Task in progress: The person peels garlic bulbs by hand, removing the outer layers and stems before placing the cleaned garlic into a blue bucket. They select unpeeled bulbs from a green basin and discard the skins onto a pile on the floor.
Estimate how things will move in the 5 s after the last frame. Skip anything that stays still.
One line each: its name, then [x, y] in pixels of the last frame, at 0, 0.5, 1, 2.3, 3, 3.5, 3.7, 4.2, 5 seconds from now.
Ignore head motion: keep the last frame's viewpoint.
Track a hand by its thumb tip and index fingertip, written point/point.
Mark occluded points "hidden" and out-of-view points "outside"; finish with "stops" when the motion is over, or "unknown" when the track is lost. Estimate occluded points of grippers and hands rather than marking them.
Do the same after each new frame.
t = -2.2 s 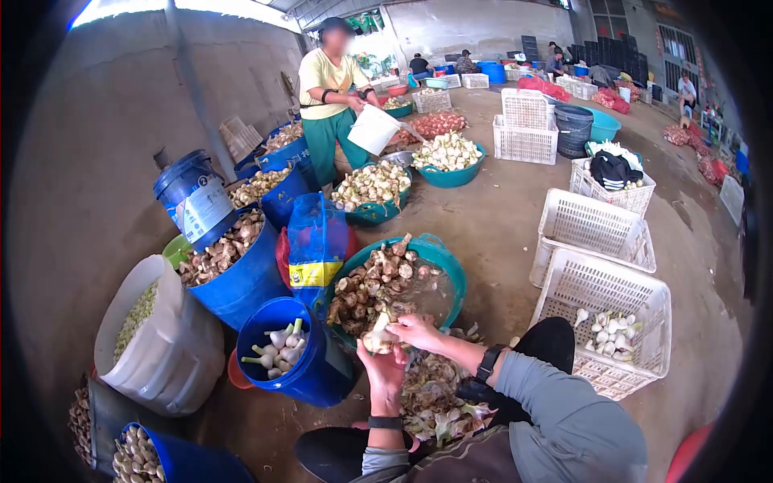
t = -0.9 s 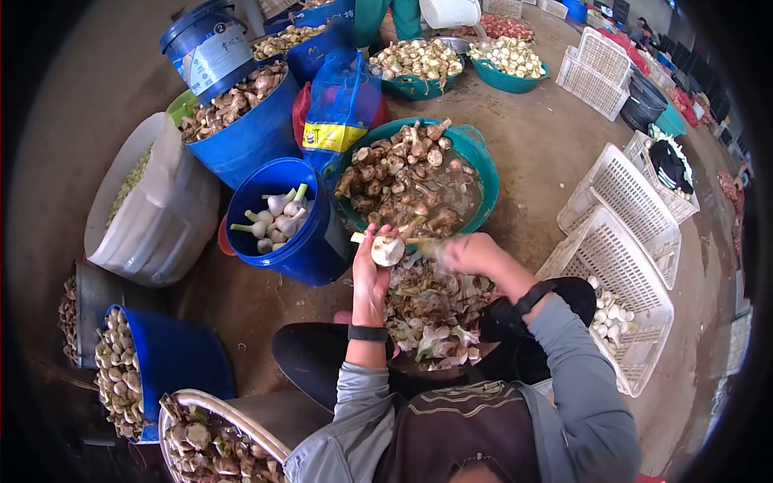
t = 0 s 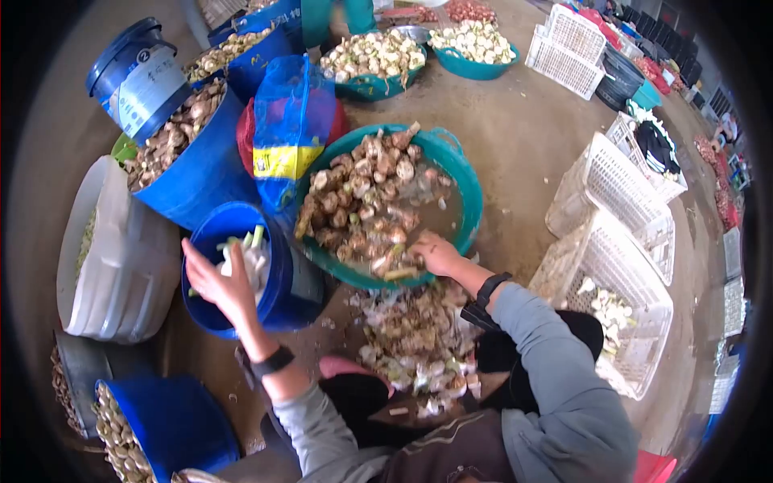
garlic bulb: [299, 266] [250, 241] stops
garlic bulb: [411, 255] [390, 227] [384, 266] [419, 319] [429, 314] [417, 344] [401, 321] [392, 328] [383, 329]
strip of garlic skin: hidden hidden hidden [469, 294] [487, 269] [462, 271] hidden hidden hidden
left hand: [225, 246]/[187, 242] [406, 244]/[376, 220] [412, 283]/[372, 248] [407, 325]/[428, 303] [424, 311]/[426, 287] [433, 340]/[420, 314] [404, 318]/[388, 301] [403, 321]/[387, 313] [350, 305]/[367, 298]
right hand: [424, 259]/[412, 255] [391, 216]/[384, 218] [394, 249]/[394, 245] [457, 306]/[445, 297] [474, 273]/[457, 270] [451, 290]/[450, 279] [446, 304]/[443, 289] [416, 323]/[416, 312] [434, 340]/[420, 315]

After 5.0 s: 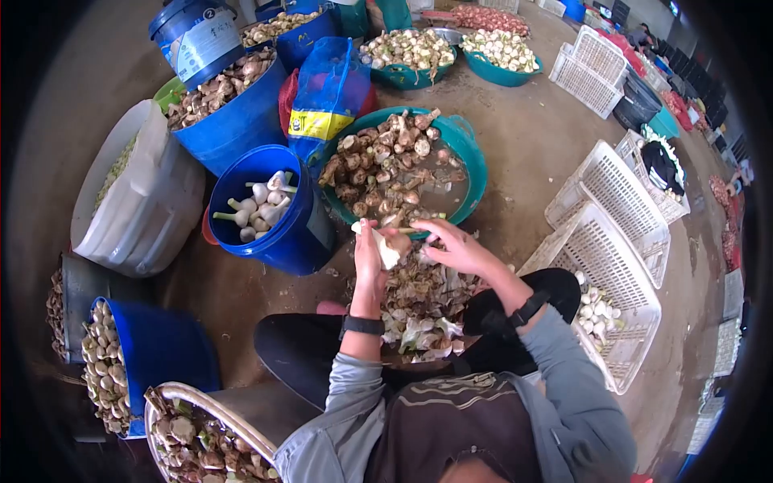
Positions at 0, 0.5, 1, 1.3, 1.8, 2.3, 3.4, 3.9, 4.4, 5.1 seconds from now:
garlic bulb: [384, 248] [387, 250] [377, 243] [382, 248] [377, 234] [361, 224] hidden hidden hidden hidden
garlic bulb: hidden hidden hidden hidden hidden hidden [397, 169] [422, 168] [409, 237] [431, 224]
left hand: [360, 219]/[375, 220] [382, 213]/[394, 218] [364, 205]/[379, 205] [372, 207]/[385, 208] [359, 208]/[370, 208] [338, 223]/[346, 218] [409, 191]/[383, 162] [418, 174]/[414, 158] [417, 235]/[393, 215] [432, 217]/[428, 212]
right hand: [425, 253]/[416, 228] [413, 277]/[410, 273] [403, 240]/[393, 225] [411, 261]/[411, 256] [392, 223]/[380, 206] [365, 220]/[370, 220] [399, 170]/[402, 167] [438, 158]/[430, 165] [427, 228]/[421, 232] [475, 199]/[464, 206]

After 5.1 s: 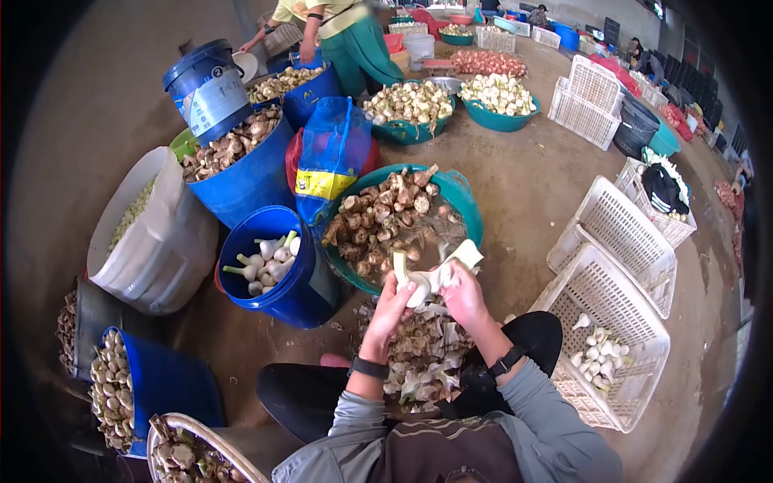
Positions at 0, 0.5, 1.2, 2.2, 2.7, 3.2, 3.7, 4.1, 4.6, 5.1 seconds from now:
garlic bulb: [413, 287] [392, 288] hidden hidden hidden hidden hidden hidden hidden hidden
garlic bulb: hidden hidden [414, 255] [370, 269] [369, 287] [370, 278] [378, 275] stops
strip of garlic skin: [460, 258] [475, 266] hidden hidden hidden hidden hidden hidden hidden hidden
left hand: [413, 281]/[412, 276] [376, 277]/[389, 273] [275, 211]/[255, 201] [370, 277]/[356, 245] [363, 296]/[356, 265] [360, 280]/[349, 249] [344, 261]/[371, 272] [347, 260]/[362, 263] [359, 267]/[363, 271] [358, 272]/[368, 264]
right hand: [457, 261]/[445, 268] [487, 245]/[481, 249] [418, 255]/[413, 252] [375, 250]/[366, 254] [373, 268]/[374, 275] [372, 260]/[367, 264] [377, 277]/[374, 277] [376, 273]/[375, 275] [382, 271]/[372, 274] [387, 252]/[380, 262]

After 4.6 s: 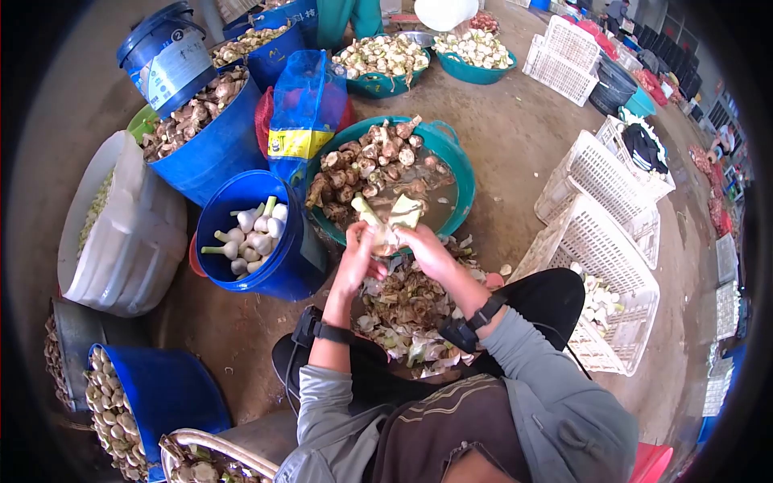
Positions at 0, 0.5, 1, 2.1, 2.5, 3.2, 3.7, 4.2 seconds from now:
garlic bulb: [380, 235] [375, 232] [365, 227] [358, 235] [355, 246] [280, 225] [269, 197] [269, 197]
left hand: [372, 226]/[370, 231] [366, 232]/[376, 222] [357, 221]/[353, 231] [335, 220]/[328, 211] [338, 223]/[335, 209] [267, 199]/[261, 190] [394, 227]/[391, 218] [402, 231]/[394, 197]
right hand: [397, 229]/[384, 233] [400, 207]/[393, 218] [376, 238]/[377, 220] [382, 236]/[376, 225] [367, 257]/[365, 253] [344, 286]/[337, 284] [418, 218]/[418, 215] [397, 207]/[396, 215]

